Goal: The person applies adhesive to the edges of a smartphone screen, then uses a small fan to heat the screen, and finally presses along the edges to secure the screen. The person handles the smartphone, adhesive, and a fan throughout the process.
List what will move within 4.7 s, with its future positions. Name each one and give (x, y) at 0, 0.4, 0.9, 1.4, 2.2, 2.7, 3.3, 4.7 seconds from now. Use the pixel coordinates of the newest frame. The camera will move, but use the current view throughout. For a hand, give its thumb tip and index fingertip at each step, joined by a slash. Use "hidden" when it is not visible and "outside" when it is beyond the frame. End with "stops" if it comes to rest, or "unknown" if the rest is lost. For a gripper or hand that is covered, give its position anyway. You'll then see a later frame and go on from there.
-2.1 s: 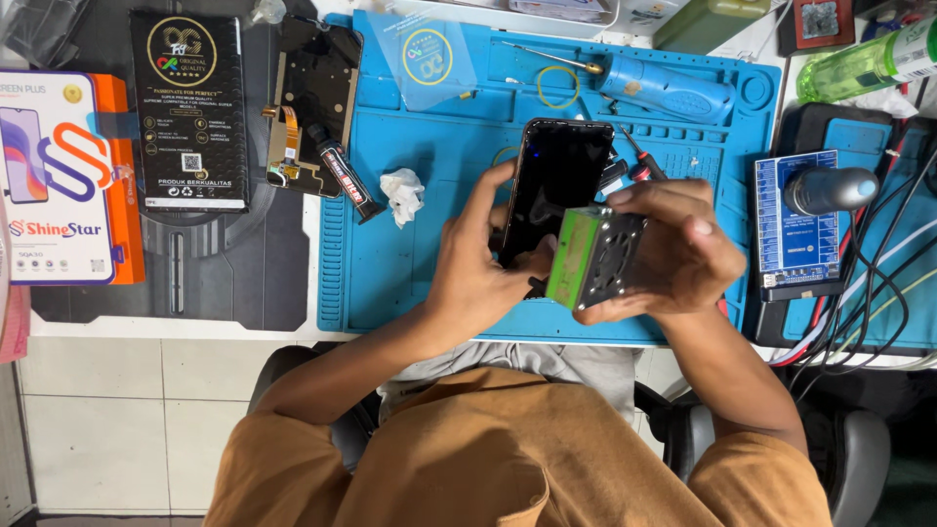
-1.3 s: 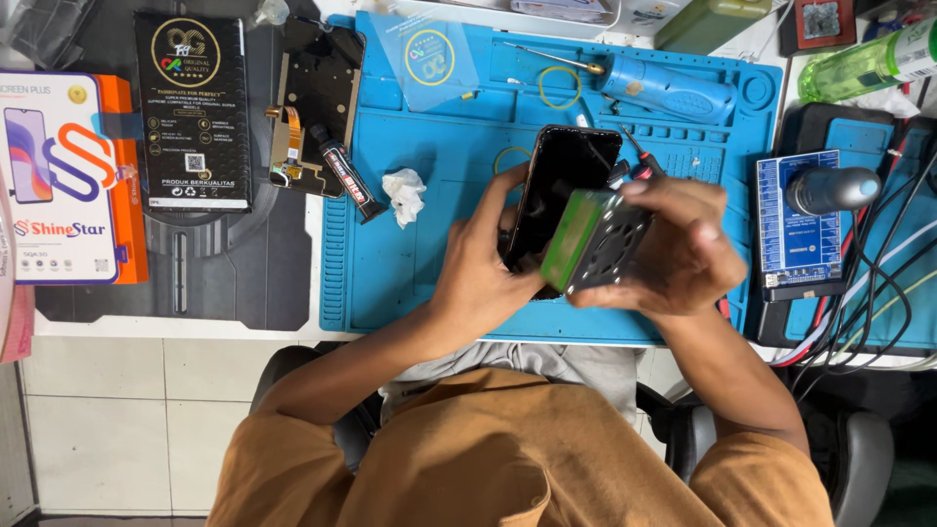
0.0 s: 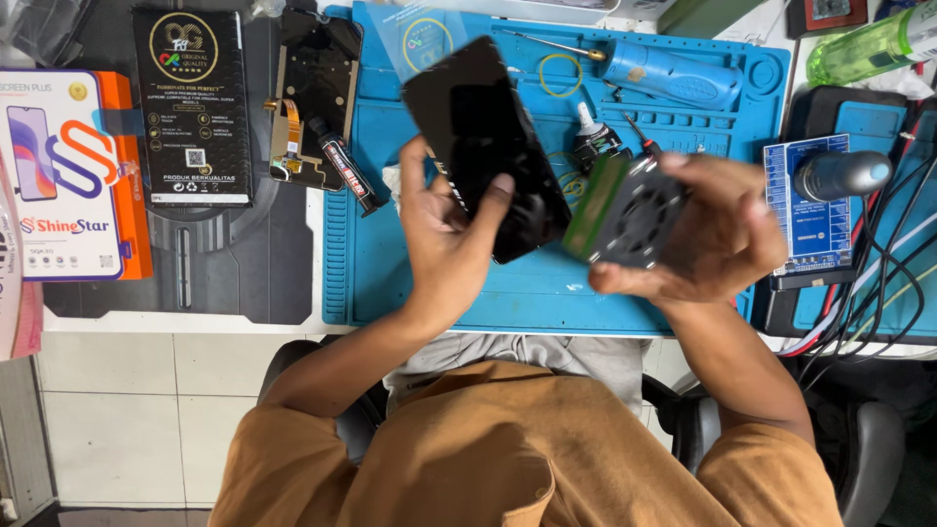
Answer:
black smartphone: (486, 149) (485, 151) (548, 187) (569, 212) (552, 188) (556, 196) (542, 185) (529, 191)
small black and green fan: (627, 214) (583, 275) (667, 208) (687, 189) (605, 248) (676, 186) (705, 163) (562, 235)
left hand: (507, 178)/(453, 128) (511, 181)/(470, 143) (558, 217)/(534, 174) (561, 242)/(554, 188) (552, 222)/(540, 173) (555, 226)/(537, 175) (550, 214)/(529, 171) (541, 215)/(527, 153)
right hand: (580, 271)/(748, 207) (558, 323)/(691, 270) (607, 263)/(805, 226) (622, 238)/(817, 215) (568, 305)/(707, 251) (619, 227)/(815, 195) (646, 200)/(851, 172) (573, 286)/(568, 141)

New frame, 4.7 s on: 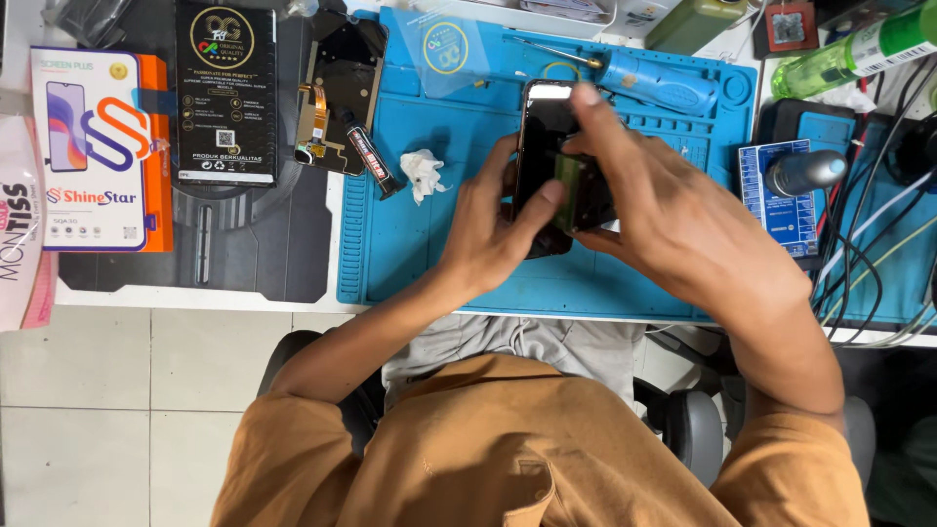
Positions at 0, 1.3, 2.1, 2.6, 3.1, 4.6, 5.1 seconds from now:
black smartphone: (545, 168) (562, 233) (553, 194) (557, 189) (571, 190) (571, 160) (576, 149)
small black and green fan: (583, 193) hidden (575, 192) (576, 190) (578, 192) (625, 213) (619, 211)
black adhesive tube: (373, 161) (373, 161) (690, 127) hidden hidden hidden hidden
left hand: (558, 186)/(540, 139) (567, 210)/(555, 193) (560, 215)/(545, 178) (566, 203)/(549, 165) (566, 199)/(559, 165) (570, 222)/(553, 171) (576, 227)/(560, 172)
right hand: (588, 251)/(595, 98) (378, 171)/(372, 85) (676, 160)/(722, 80) unknown

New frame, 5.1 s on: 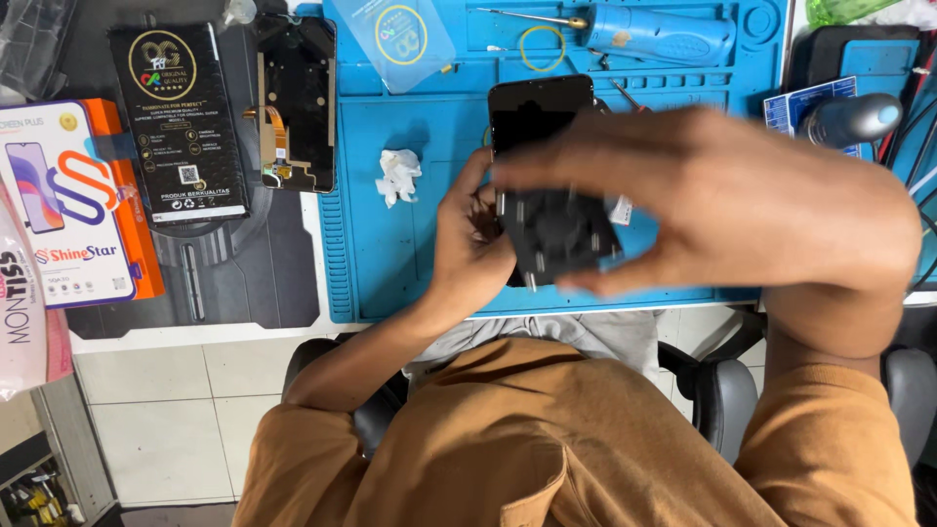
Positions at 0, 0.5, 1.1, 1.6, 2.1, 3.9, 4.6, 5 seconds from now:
black smartphone: (540, 129) (538, 124) (537, 183) (526, 183) (538, 188) (538, 192) (519, 189) (525, 188)
small black and green fan: (559, 231) (558, 235) (620, 106) (598, 204) (615, 138) (639, 77) (595, 144) (609, 142)
left hand: (547, 220)/(525, 157) (546, 227)/(526, 160) (535, 206)/(524, 153) (530, 209)/(519, 158) (539, 218)/(521, 165) stops
right hand: (590, 281)/(525, 170) (560, 296)/(474, 147) (629, 181)/(605, 43) (621, 253)/(564, 155) (624, 209)/(565, 73) (645, 170)/outside (635, 219)/(616, 46) (618, 210)/(574, 32)

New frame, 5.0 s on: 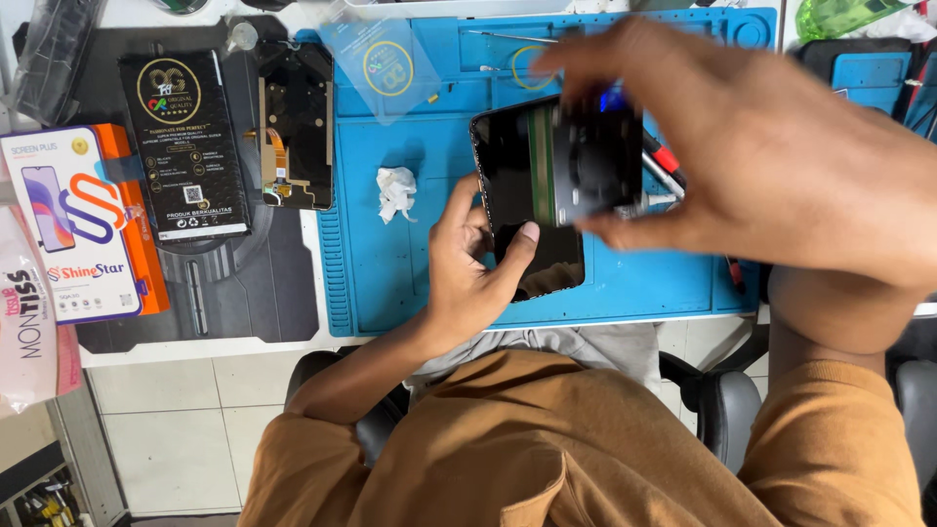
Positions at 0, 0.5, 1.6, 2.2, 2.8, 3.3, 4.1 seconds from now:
black smartphone: (517, 201) (503, 170) (506, 175) (530, 201) (537, 198) (523, 204) (524, 210)
small black and green fan: (586, 158) (558, 218) (580, 227) (612, 170) (618, 161) (620, 167) (628, 162)
left hand: (532, 227)/(513, 181) (538, 236)/(511, 177) (533, 229)/(511, 176) (517, 224)/(510, 180) (521, 224)/(516, 172) (539, 234)/(514, 170) (549, 244)/(523, 166)
right hand: (599, 221)/(546, 58) (590, 277)/(529, 88) (613, 287)/(541, 111) (636, 236)/(602, 2) (637, 227)/(625, 3) (636, 231)/outside (637, 232)/(637, 42)

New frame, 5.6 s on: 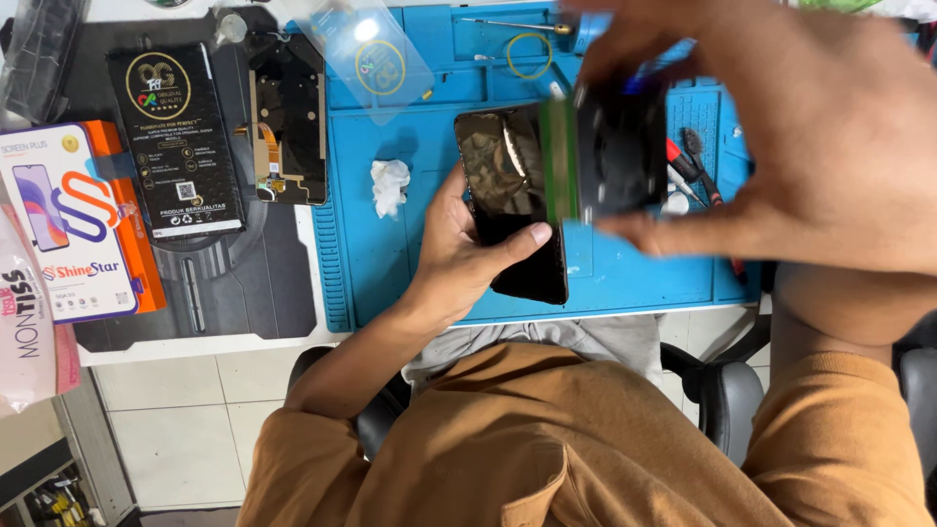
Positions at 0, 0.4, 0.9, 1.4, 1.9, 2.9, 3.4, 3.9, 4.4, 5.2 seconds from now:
black smartphone: (512, 202) (503, 193) (496, 194) (485, 146) (496, 151) (498, 196) (494, 148) (502, 158) (485, 178) (509, 173)
small black and green fan: (605, 155) (594, 158) (545, 127) (514, 242) (519, 259) (547, 141) (538, 247) (544, 277) (539, 225) (513, 322)
left hand: (541, 234)/(521, 162) (540, 220)/(506, 156) (541, 218)/(499, 163) (546, 240)/(493, 175) (547, 235)/(497, 170) (540, 219)/(498, 162) (549, 232)/(500, 173) (545, 228)/(496, 159) stops
right hand: (623, 229)/(592, 31) (616, 227)/(571, 42) (555, 191)/(522, 25) (549, 294)/(455, 173) (560, 316)/(441, 208) (565, 199)/(517, 57) (577, 295)/(488, 186) (584, 331)/(474, 220) (580, 289)/(497, 164) (545, 390)/(436, 282)

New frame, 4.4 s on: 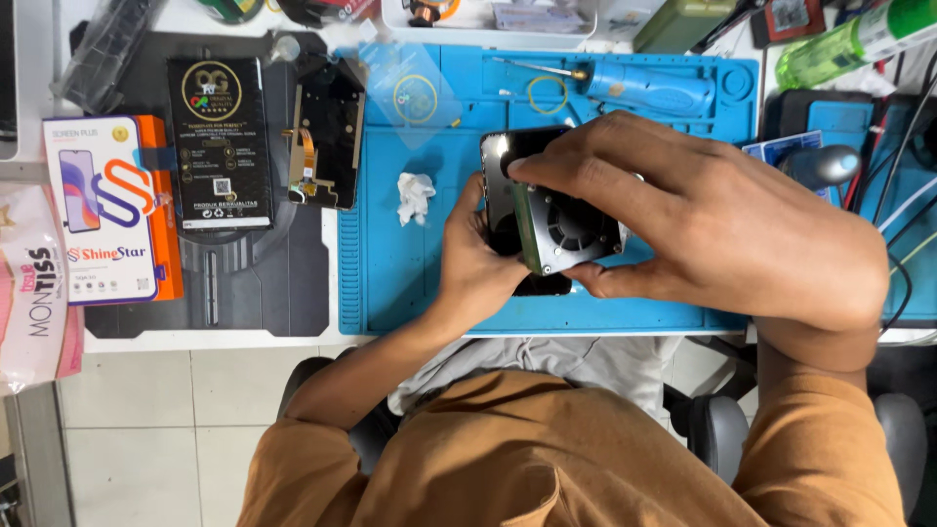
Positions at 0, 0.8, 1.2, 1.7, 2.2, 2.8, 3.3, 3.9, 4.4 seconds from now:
black smartphone: (507, 198) (529, 194) (519, 174) (513, 158) (509, 163) (498, 210) (512, 162) (497, 154) (513, 162)
small black and green fan: (568, 224) (547, 303) (548, 286) (551, 254) (544, 266) (549, 227) (542, 258) (539, 232) (542, 276)
left hand: (562, 243)/(520, 181) (556, 248)/(519, 178) (552, 241)/(513, 174) (555, 255)/(511, 175) (555, 253)/(515, 180) (552, 245)/(514, 179) (560, 263)/(519, 177) (555, 239)/(515, 173) (534, 223)/(508, 174)
right hand: (600, 286)/(537, 168) (570, 372)/(483, 259) (578, 353)/(485, 247) (576, 311)/(502, 188) (578, 309)/(494, 196) (564, 292)/(502, 164) (573, 312)/(495, 202) (563, 299)/(503, 178) (577, 325)/(498, 228)

